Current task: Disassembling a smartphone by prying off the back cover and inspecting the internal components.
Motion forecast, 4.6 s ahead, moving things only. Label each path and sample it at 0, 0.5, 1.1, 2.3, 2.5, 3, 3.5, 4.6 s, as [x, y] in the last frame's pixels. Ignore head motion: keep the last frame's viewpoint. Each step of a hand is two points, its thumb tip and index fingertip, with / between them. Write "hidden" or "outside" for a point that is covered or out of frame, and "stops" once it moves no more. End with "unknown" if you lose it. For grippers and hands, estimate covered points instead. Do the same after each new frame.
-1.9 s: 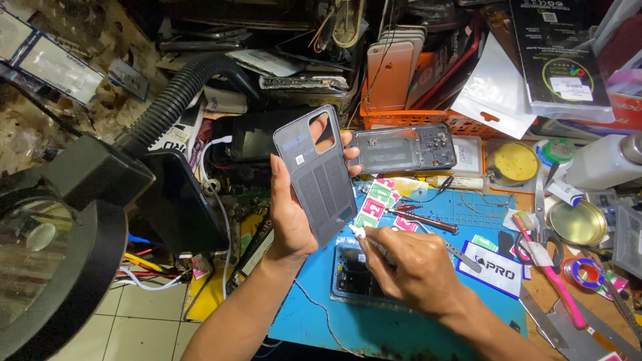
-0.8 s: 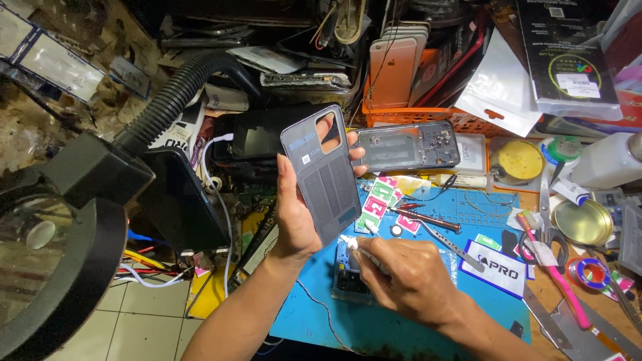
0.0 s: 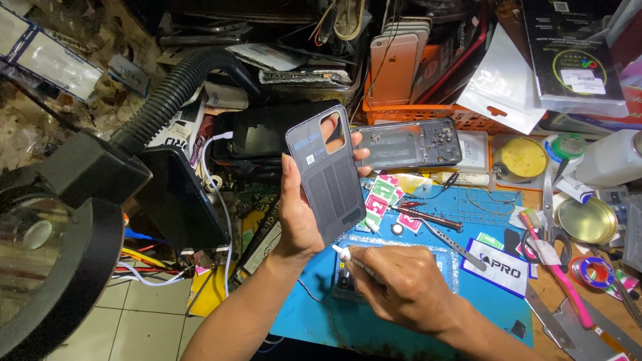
dark gray phone back cover: [326, 175] [331, 178] [341, 181] [373, 200] [373, 200] [374, 202] [349, 189] [347, 191]
small glue tube with white nozzle: [358, 264] [356, 266] [357, 264] [373, 237] [372, 237] [372, 240] [381, 232] [400, 212]
left hand: [284, 158]/[333, 122] [289, 158]/[339, 124] [302, 161]/[353, 131] [340, 170]/[394, 156] [341, 169]/[393, 157] [343, 170]/[394, 158] [306, 157]/[363, 130] [305, 166]/[357, 134]
right hand: [350, 265]/[355, 262] [347, 269]/[351, 261] [349, 267]/[353, 259] [368, 242]/[369, 230] [366, 243]/[369, 231] [365, 246]/[368, 233] [377, 236]/[378, 225] [395, 216]/[399, 211]

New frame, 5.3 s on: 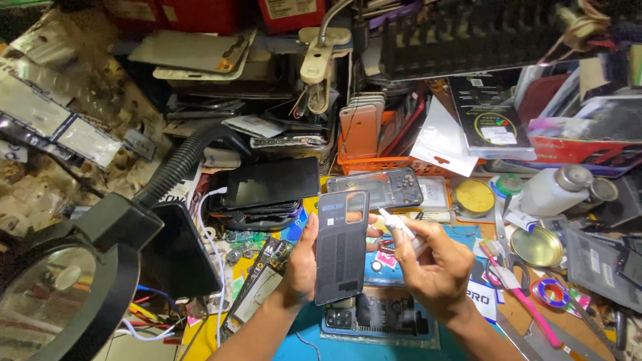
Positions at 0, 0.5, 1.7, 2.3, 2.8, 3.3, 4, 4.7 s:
dark gray phone back cover: [341, 248] [351, 255] [358, 269] [355, 264] [355, 263] [344, 253] [320, 235] [353, 261]
small glue tube with white nozzle: [404, 231] [412, 230] [390, 239] [406, 232] [401, 232] [452, 196] hidden hidden
left hand: [310, 213]/[357, 196] [325, 222]/[376, 227] [352, 230]/[389, 214] [341, 224]/[389, 242] [340, 222]/[383, 213] [314, 214]/[370, 208] [285, 199]/[344, 186] [340, 258]/[377, 226]
right hand: [398, 235]/[403, 224] [402, 230]/[405, 221] [384, 247]/[388, 233] [402, 237]/[407, 226] [398, 239]/[401, 228] [451, 196]/[457, 181] [442, 201]/[442, 193] [412, 215]/[411, 204]

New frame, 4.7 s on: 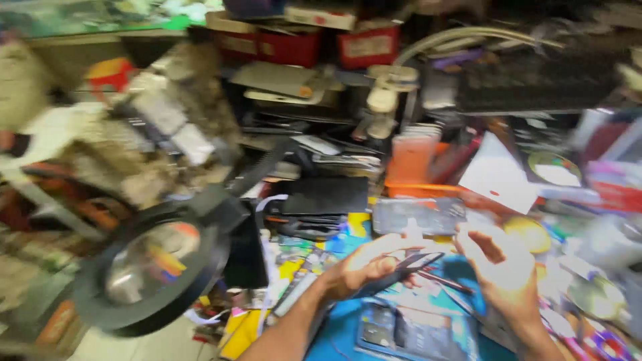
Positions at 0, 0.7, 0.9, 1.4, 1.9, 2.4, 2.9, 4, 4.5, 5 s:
dark gray phone back cover: [401, 273] [433, 302] [432, 301] [444, 302] [434, 314] [436, 307] [389, 258] [404, 272] [414, 276] [628, 344]
left hand: [391, 266]/[426, 245] [420, 304]/[446, 275] [422, 305]/[447, 277] [427, 326]/[449, 307] [420, 329]/[447, 305] [423, 320]/[456, 289] [362, 217]/[413, 220] [370, 229]/[418, 221] [380, 233]/[428, 224] outside/[422, 297]
right hand: [459, 242]/[458, 232] [455, 254]/[458, 244] [457, 254]/[460, 245] [467, 284]/[459, 273] [454, 287]/[456, 287] [462, 260]/[464, 264] [500, 284]/[485, 270] [457, 313]/[400, 286] [458, 317]/[406, 290] outside/[561, 320]

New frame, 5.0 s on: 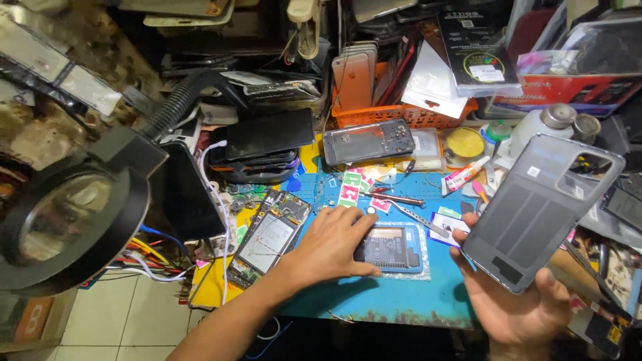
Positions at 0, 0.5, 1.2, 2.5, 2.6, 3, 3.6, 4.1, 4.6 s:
dark gray phone back cover: [542, 213] [501, 183] [477, 159] [401, 135] [396, 132] [403, 138] [411, 128] [395, 137] [360, 150]
blue smartphone with exposed internals: [376, 248] [372, 251] [372, 238] [322, 173] [320, 173] [324, 174] [314, 165] [308, 163] [315, 166]
left hand: [381, 276]/[376, 218] [353, 277]/[351, 223] [374, 264]/[371, 161] [282, 141]/[343, 127] [279, 140]/[336, 124] [328, 167]/[337, 147] [312, 152]/[324, 124] [259, 142]/[310, 118] [272, 143]/[322, 118]
right hand: [543, 270]/[491, 207] [515, 175]/[483, 174] [475, 206]/[465, 160] [413, 194]/[404, 143] [410, 191]/[394, 144] [414, 181]/[395, 145] [425, 175]/[403, 134] [406, 186]/[389, 144] [367, 201]/[369, 152]

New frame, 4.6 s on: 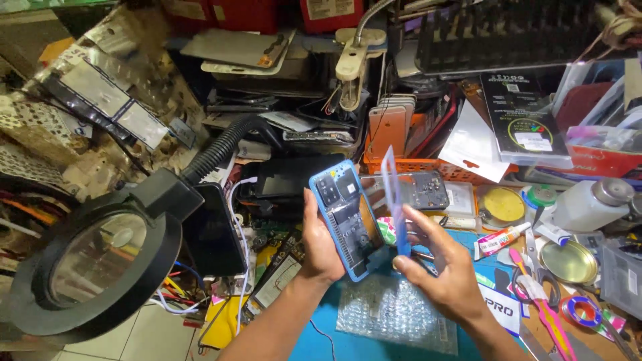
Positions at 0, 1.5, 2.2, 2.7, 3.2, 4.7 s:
dark gray phone back cover: [395, 204] [400, 271] [401, 293] stops
blue smartphone with exposed internals: [350, 221] [332, 217] [365, 237] [367, 239] [370, 241] [372, 244]
curved metal tweezers: hidden hidden [421, 262] [422, 266] [430, 230] [437, 196]
left hand: [307, 188]/[360, 168] [285, 188]/[342, 163] [333, 200]/[387, 199] [341, 205]/[394, 209] [347, 214]/[400, 212] [358, 225]/[403, 227]
right hand: [400, 260]/[404, 205] [417, 238]/[411, 257] [425, 271]/[438, 272] [438, 272]/[440, 276] [441, 234]/[424, 229] [426, 198]/[428, 184]

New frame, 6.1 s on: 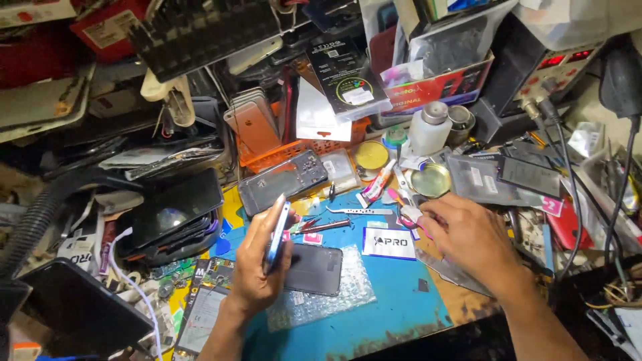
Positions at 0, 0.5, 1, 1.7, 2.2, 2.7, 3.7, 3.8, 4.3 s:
blue smartphone with exposed internals: [277, 237] [271, 234] [334, 252] [344, 283] [371, 276] [359, 248] [302, 240] [302, 240] [255, 238]
pink toothbrush: [417, 223] [406, 213] [432, 191] [379, 218] [406, 217] [419, 192] [382, 203] [395, 202] [392, 210]
left hand: [291, 242]/[281, 200] [284, 239]/[277, 197] [332, 274]/[354, 244] [360, 289]/[369, 293] [363, 295]/[374, 282] [350, 270]/[368, 250] [314, 251]/[322, 219] [313, 249]/[324, 225] [239, 217]/[276, 198]
right hand: [425, 218]/[424, 209] [408, 212]/[411, 205] [429, 176]/[429, 166] [389, 207]/[389, 179] [438, 179]/[430, 173] [409, 197]/[396, 196] [375, 209]/[370, 189] [386, 205]/[379, 189] [405, 215]/[397, 205]

